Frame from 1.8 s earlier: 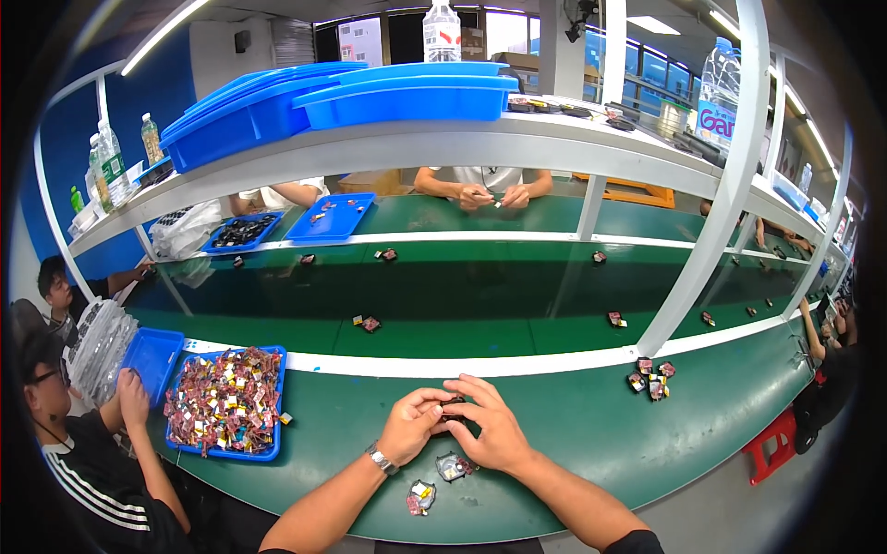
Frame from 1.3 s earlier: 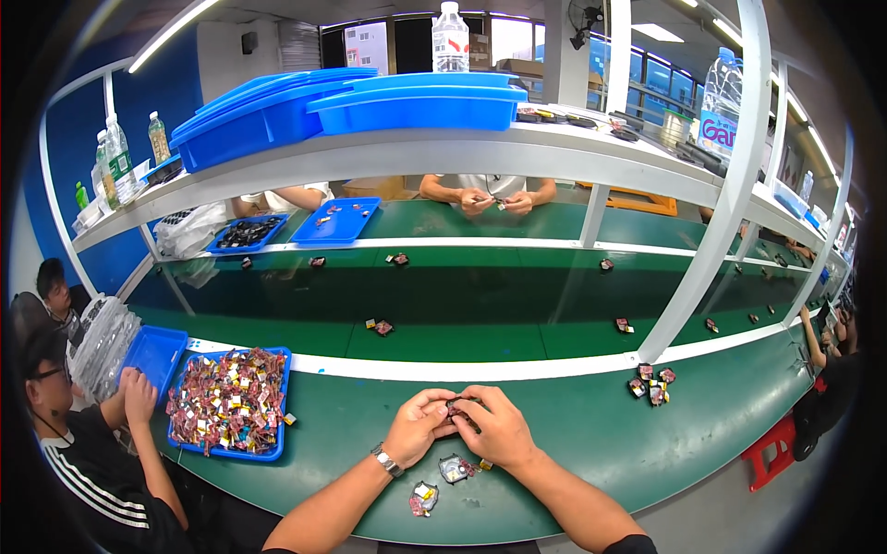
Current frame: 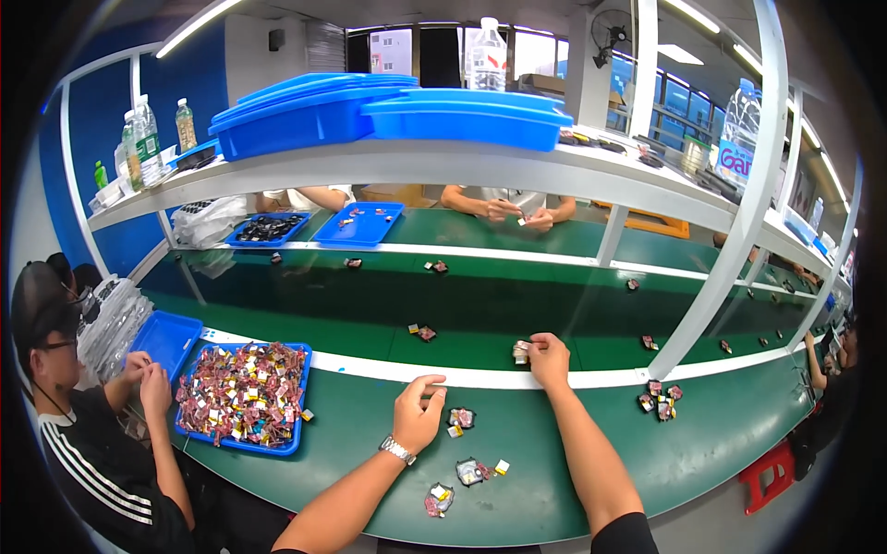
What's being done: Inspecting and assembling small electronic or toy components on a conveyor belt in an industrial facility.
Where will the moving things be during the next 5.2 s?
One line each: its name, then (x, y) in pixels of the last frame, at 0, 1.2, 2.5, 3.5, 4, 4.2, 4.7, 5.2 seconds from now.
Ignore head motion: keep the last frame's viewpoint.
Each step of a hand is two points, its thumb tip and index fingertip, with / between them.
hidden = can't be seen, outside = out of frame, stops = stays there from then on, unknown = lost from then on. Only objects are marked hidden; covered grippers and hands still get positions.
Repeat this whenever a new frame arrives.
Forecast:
small black wired component: (524, 352) hidden (604, 342) stops
small black wired component: (425, 334) hidden (471, 418) (473, 409) (473, 408) stops
left hand: (438, 393)/(440, 381) (151, 553)/(245, 465) (457, 406)/(470, 396) (465, 418)/(474, 396) (458, 410)/(467, 396) (458, 409)/(467, 397) (450, 410)/(458, 397) (458, 406)/(465, 392)
right hand: (524, 347)/(526, 343) (495, 395)/(507, 371) (482, 422)/(474, 406) (476, 423)/(474, 417) (472, 417)/(470, 408) stops

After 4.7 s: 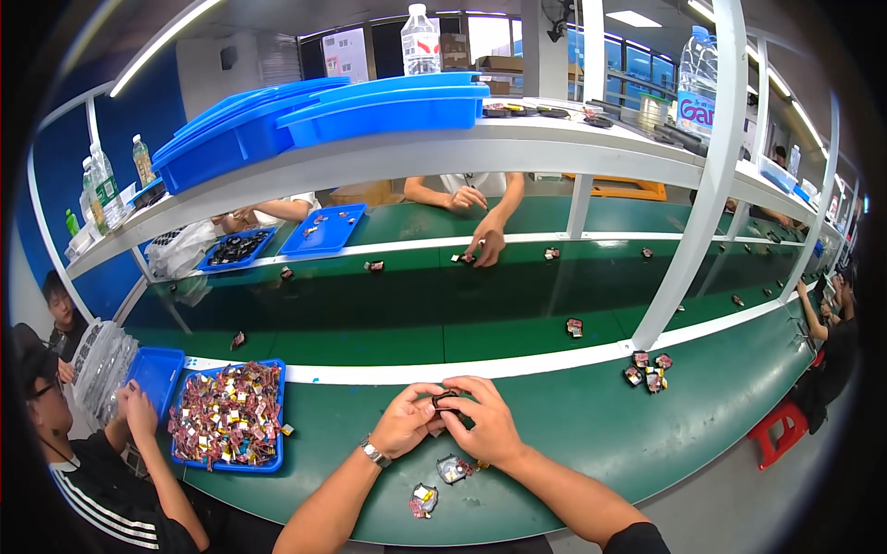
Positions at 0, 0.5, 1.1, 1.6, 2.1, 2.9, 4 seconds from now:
small black wired component: (445, 402) (445, 397) (441, 404) (439, 402) (431, 403) (438, 393) (544, 338)
left hand: (429, 406)/(436, 392) (436, 402)/(443, 386) (437, 403)/(445, 388) (440, 401)/(446, 391) (439, 400)/(445, 392) (430, 394)/(434, 383) (409, 381)/(411, 379)
right hand: (449, 416)/(442, 400) (452, 411)/(445, 397) (456, 409)/(452, 397) (453, 406)/(450, 399) (447, 410)/(446, 402) (439, 415)/(440, 391) (473, 462)/(469, 434)

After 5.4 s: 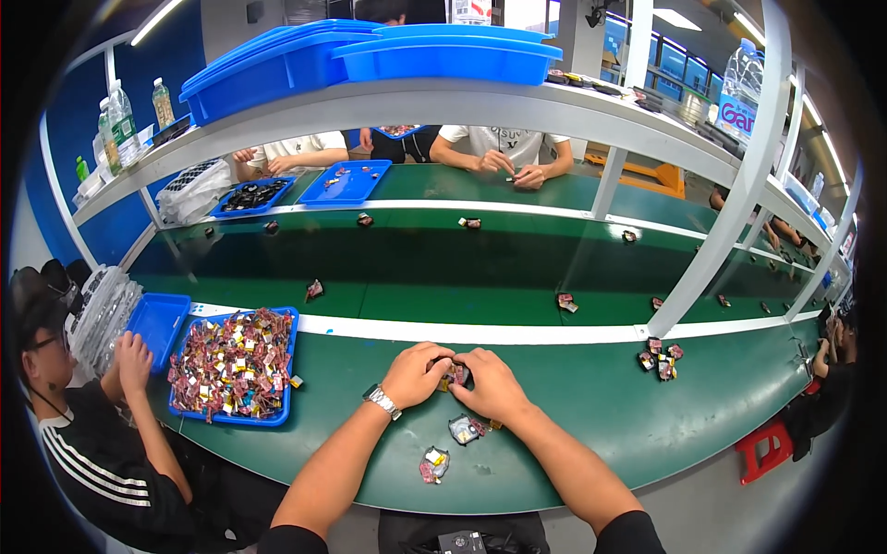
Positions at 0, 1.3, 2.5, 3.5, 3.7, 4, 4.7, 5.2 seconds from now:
left hand: (446, 362)/(448, 355) (464, 374)/(474, 356) (452, 364)/(463, 353) (448, 360)/(458, 349) stops
right hand: (453, 388)/(458, 359) (476, 377)/(475, 371) (463, 377)/(459, 367) (465, 370)/(462, 361) (465, 370)/(464, 363) (465, 371)/(463, 362) (464, 370)/(462, 362) (465, 364)/(466, 353)

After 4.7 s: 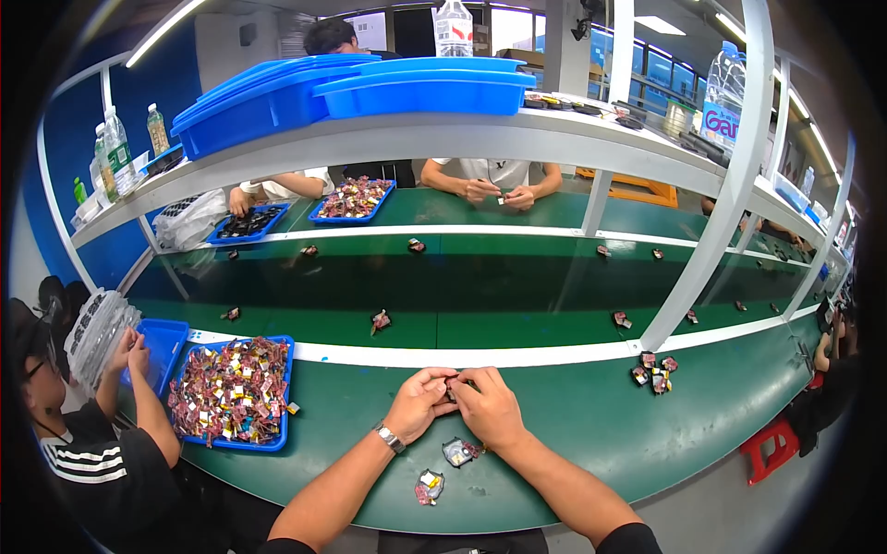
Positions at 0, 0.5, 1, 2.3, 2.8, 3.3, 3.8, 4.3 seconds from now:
small black wired component: (452, 388) (455, 389) (454, 386) (532, 325) stops
small black wired component: (380, 321) (380, 321) (380, 321) (375, 386) (449, 411) (473, 397) (461, 397) (485, 397)
left hand: (446, 384)/(453, 374) (447, 387)/(451, 376) (449, 389)/(450, 371) (424, 364)/(437, 378) (449, 387)/(460, 377) (448, 396)/(457, 384) (456, 408)/(465, 386) (453, 402)/(462, 389)
right hand: (459, 393)/(457, 385) (460, 387)/(460, 376) (463, 382)/(463, 370) (453, 388)/(446, 350) (468, 401)/(466, 387) (463, 408)/(457, 397) (465, 407)/(463, 401) (466, 410)/(465, 404)

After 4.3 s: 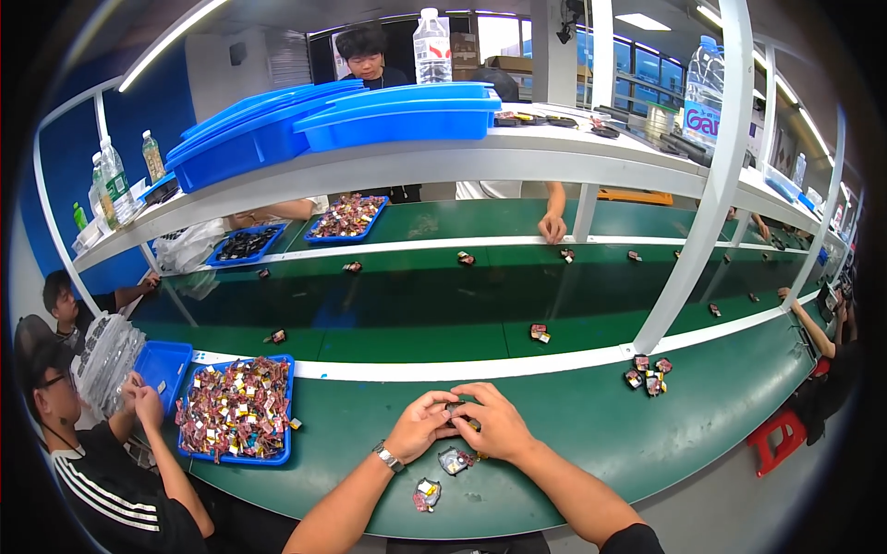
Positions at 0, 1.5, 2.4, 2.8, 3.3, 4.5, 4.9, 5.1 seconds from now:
small black wired component: (455, 411) (446, 403) (446, 406) (450, 407) (455, 408) (505, 347) stops
small black component with yellow battery: (455, 461) (455, 461) (455, 461) (455, 461) (455, 461) (456, 414) (448, 401) (448, 409)
left hand: (447, 413)/(455, 400) (441, 404)/(448, 393) (445, 405)/(451, 394) (447, 405)/(451, 398) (451, 410)/(455, 399) (435, 394)/(443, 388) (441, 400)/(456, 397) (441, 402)/(455, 404)

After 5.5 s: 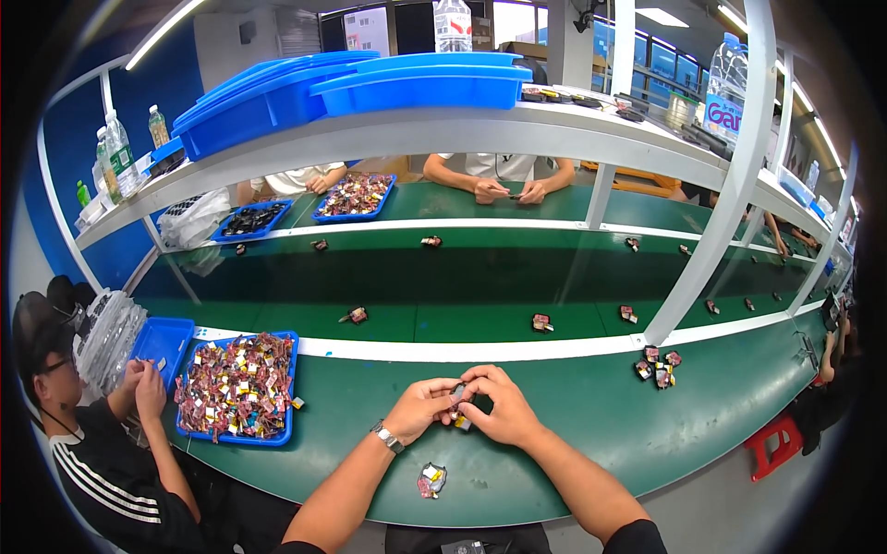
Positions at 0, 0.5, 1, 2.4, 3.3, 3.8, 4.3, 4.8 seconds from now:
left hand: (457, 397)/(468, 391) (457, 393)/(467, 380) (454, 394)/(464, 377) (454, 390)/(462, 374) (450, 389)/(456, 378) stops

